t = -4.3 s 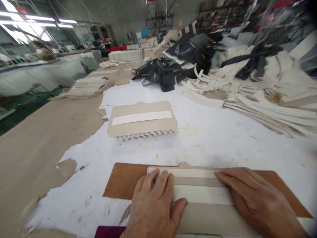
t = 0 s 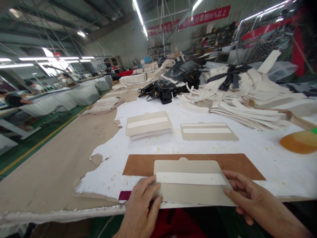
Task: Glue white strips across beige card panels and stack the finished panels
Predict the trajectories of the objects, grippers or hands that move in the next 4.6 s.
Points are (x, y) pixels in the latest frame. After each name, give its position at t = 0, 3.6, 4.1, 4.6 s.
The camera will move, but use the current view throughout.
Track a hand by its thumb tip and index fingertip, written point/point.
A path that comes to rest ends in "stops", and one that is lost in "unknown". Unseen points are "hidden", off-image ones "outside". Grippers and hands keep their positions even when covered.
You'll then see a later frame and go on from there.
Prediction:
glue bottle with green nozzle: (299, 142) hidden hidden (208, 158)

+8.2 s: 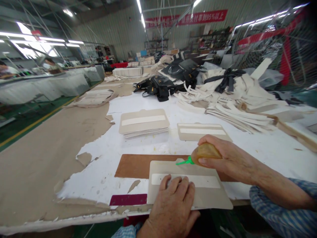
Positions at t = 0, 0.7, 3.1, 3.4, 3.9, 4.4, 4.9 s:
glue bottle with green nozzle: (206, 155) (230, 156) hidden (232, 155) (224, 155) (219, 154) (241, 157)
right hand: (197, 158)/(199, 151) (220, 157)/(222, 153) unknown

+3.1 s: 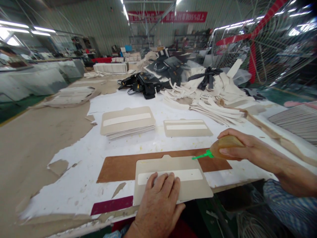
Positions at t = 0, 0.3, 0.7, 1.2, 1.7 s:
glue bottle with green nozzle: hidden (211, 148) (205, 148) (200, 148) (218, 149)

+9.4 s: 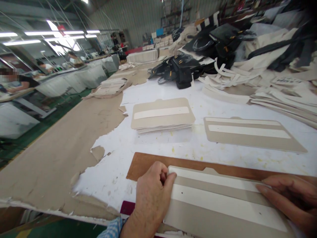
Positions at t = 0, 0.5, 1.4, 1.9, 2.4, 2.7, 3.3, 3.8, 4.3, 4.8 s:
beige card panel with white strips: (219, 206) (219, 206) (219, 206) (219, 206) (219, 206) (219, 206) (223, 209) (217, 215) (254, 140) (240, 132)
narrow white strip: (214, 179) (211, 178) (206, 175) (210, 176) (210, 176) (210, 176) (212, 178) (207, 181) (247, 122) (237, 121)
left hand: (169, 174)/(166, 179) (169, 172)/(174, 174) (169, 172)/(169, 172) (188, 197)/(185, 175) (212, 204)/(199, 179) (218, 208)/(198, 181) (171, 197)/(166, 180) (164, 196)/(158, 174) (207, 138)/(206, 126) (224, 149)/(210, 128)

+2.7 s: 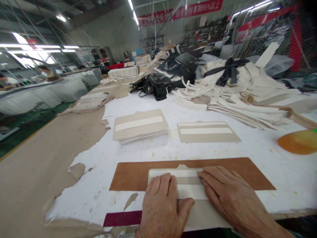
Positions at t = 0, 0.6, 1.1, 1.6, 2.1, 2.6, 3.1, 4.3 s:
beige card panel with white strips: (186, 194) (192, 197) (187, 202) (209, 138) (203, 133) (201, 131) (203, 130) (209, 136)
narrow white strip: (182, 173) (185, 174) (180, 177) (204, 126) (200, 125) (201, 123) (203, 122) (204, 127)
left hand: (189, 198)/(175, 179) (151, 197)/(148, 183) (146, 198)/(141, 180) (179, 141)/(177, 131) (192, 148)/(182, 133) (192, 145)/(183, 130) (190, 144)/(182, 129) (132, 161)/(128, 156)
right hand: (209, 181)/(199, 176) (240, 204)/(225, 190) (223, 197)/(217, 174) (236, 131)/(235, 125) (223, 133)/(223, 129) (216, 136)/(217, 130) (214, 136)/(215, 131) (161, 125)/(163, 134)

